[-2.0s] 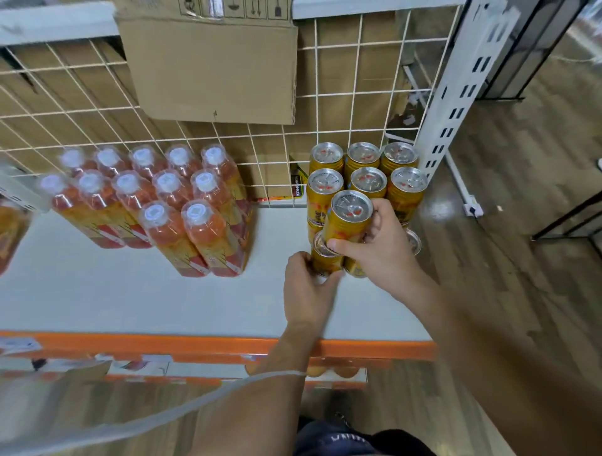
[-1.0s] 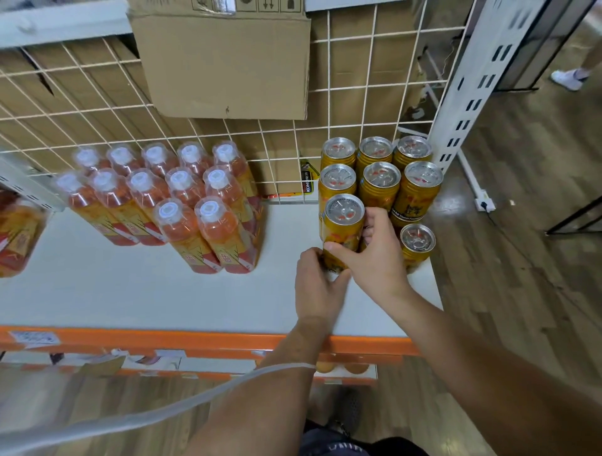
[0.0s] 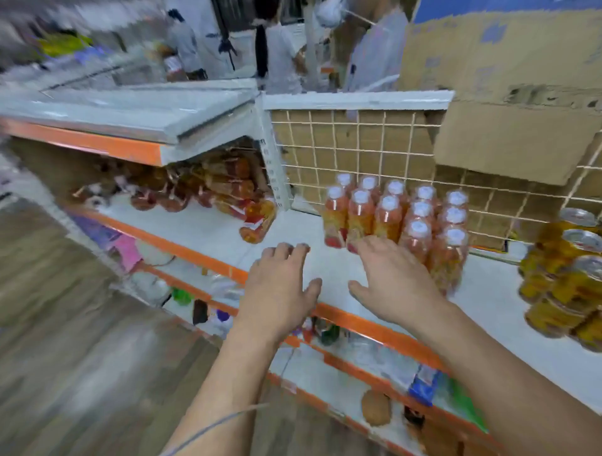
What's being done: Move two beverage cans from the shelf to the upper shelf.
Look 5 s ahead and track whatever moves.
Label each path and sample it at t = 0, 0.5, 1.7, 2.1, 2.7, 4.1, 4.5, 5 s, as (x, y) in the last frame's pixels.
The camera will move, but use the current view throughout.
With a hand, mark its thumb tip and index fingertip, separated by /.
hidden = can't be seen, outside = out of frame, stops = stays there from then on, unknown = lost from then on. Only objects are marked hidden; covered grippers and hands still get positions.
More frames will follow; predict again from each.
gold beverage can: hidden (97, 198) (97, 198) (97, 198) (101, 192) (94, 178) (121, 190) (167, 208)
gold beverage can: hidden hidden (140, 184) (140, 184) hidden (126, 190) (153, 206) (194, 230)
left hand: (320, 275)/(306, 246) (154, 280)/(141, 259) (64, 215)/(62, 207) (85, 203)/(80, 202) (106, 189)/(95, 190) (83, 181)/(98, 183) (110, 188)/(132, 184) (157, 212)/(175, 198)
right hand: (347, 279)/(350, 243) (204, 277)/(209, 252) (91, 210)/(99, 195) (112, 199)/(121, 191) (118, 184)/(142, 174) (99, 185)/(126, 180) (129, 200)/(150, 197) (164, 219)/(195, 218)

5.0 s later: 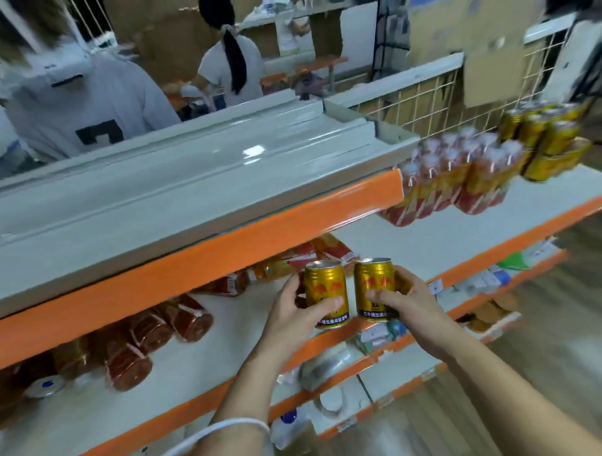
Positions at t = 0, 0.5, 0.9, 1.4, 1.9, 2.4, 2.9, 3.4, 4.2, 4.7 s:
gold beverage can: (326, 293) (477, 239) outside outside outside outside (598, 114) (601, 113) (600, 114) outside
gold beverage can: (375, 288) (540, 253) outside outside outside outside (593, 118) outside (584, 126) outside
left hand: (342, 301)/(326, 273) (493, 258)/(474, 221) outside outside outside outside/(588, 105) (587, 133)/(569, 116) (588, 132)/(569, 119) (581, 137)/(565, 121) (593, 121)/(570, 112)
right hand: (368, 296)/(368, 273) (526, 260)/(539, 238) outside outside outside outside/(598, 106) (595, 131)/(582, 117) outside/(581, 113) (589, 143)/(574, 127) outside

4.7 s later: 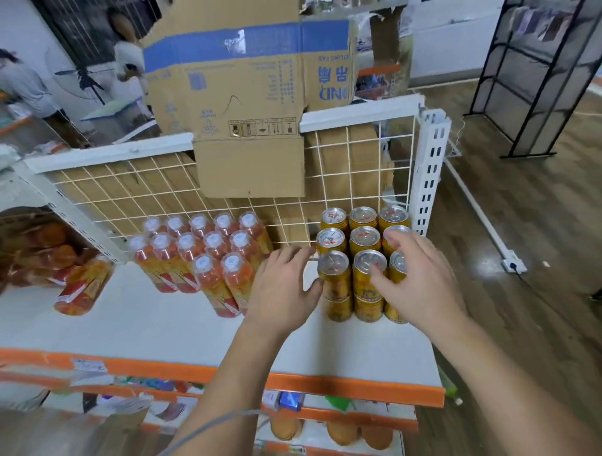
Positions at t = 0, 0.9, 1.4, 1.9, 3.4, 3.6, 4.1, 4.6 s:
left hand: (319, 278)/(311, 250) outside outside outside outside outside outside outside
right hand: (373, 267)/(382, 237) outside outside outside outside outside outside outside

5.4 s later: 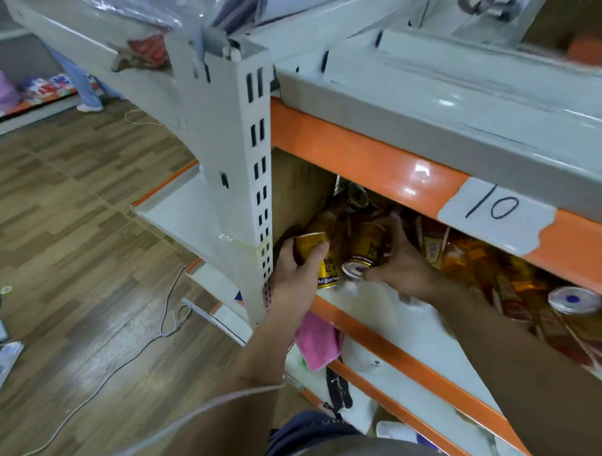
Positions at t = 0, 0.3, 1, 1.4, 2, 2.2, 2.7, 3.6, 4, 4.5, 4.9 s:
gold beverage can: (317, 260) (356, 271) (516, 412) outside hidden hidden hidden hidden hidden hidden hidden
gold beverage can: (365, 250) (411, 268) (593, 421) outside hidden hidden hidden hidden hidden hidden hidden
left hand: (321, 239)/(298, 233) (353, 254)/(333, 251) (550, 419)/(506, 348) outside unknown
right hand: (361, 280)/(370, 229) (410, 281)/(405, 240) (578, 440)/(577, 386) outside unknown

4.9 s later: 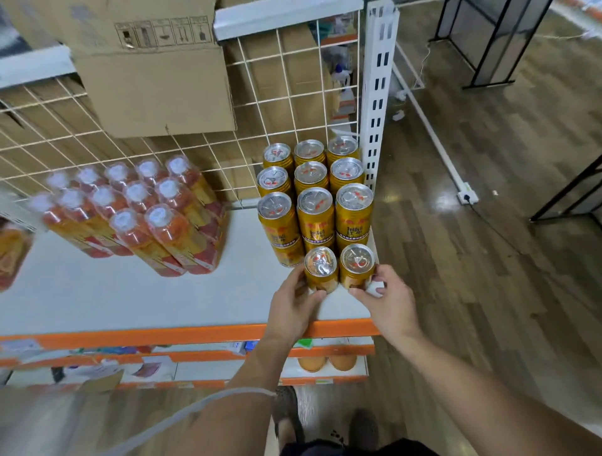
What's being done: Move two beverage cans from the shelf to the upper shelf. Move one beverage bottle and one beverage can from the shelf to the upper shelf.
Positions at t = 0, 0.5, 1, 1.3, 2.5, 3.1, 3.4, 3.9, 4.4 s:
left hand: (322, 291)/(311, 263) (325, 296)/(311, 263) (323, 294)/(311, 262) (311, 298)/(298, 268) outside outside outside outside outside
right hand: (350, 289)/(365, 275) (351, 288)/(364, 277) (355, 289)/(363, 273) (367, 275)/(385, 251) outside outside outside outside outside

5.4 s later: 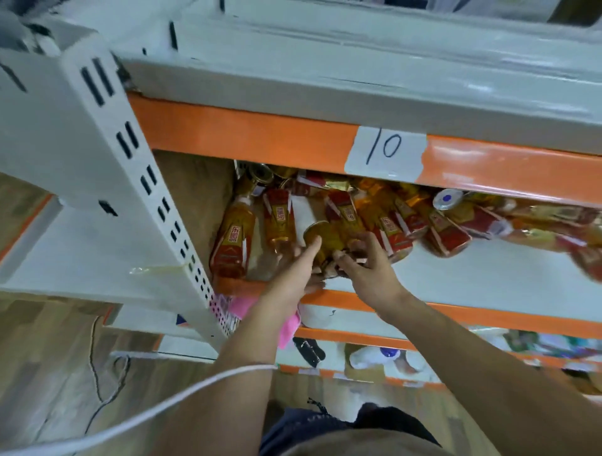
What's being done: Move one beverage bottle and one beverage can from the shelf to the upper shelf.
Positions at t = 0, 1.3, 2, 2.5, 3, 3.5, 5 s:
gold beverage can: (325, 246) (333, 257) (316, 260) (324, 267) (318, 259) (318, 261) (568, 291)
iced tea bottle with red label: (345, 219) (345, 219) (345, 219) (345, 219) (345, 219) (348, 223) outside
left hand: (326, 231)/(316, 247) (356, 246)/(339, 252) (330, 245)/(306, 241) (339, 257)/(318, 243) (336, 246)/(320, 242) (335, 244)/(311, 235) outside
right hand: (333, 254)/(344, 240) (394, 278)/(398, 250) (356, 270)/(355, 252) (361, 276)/(359, 256) (363, 276)/(357, 253) (355, 266)/(362, 243) outside

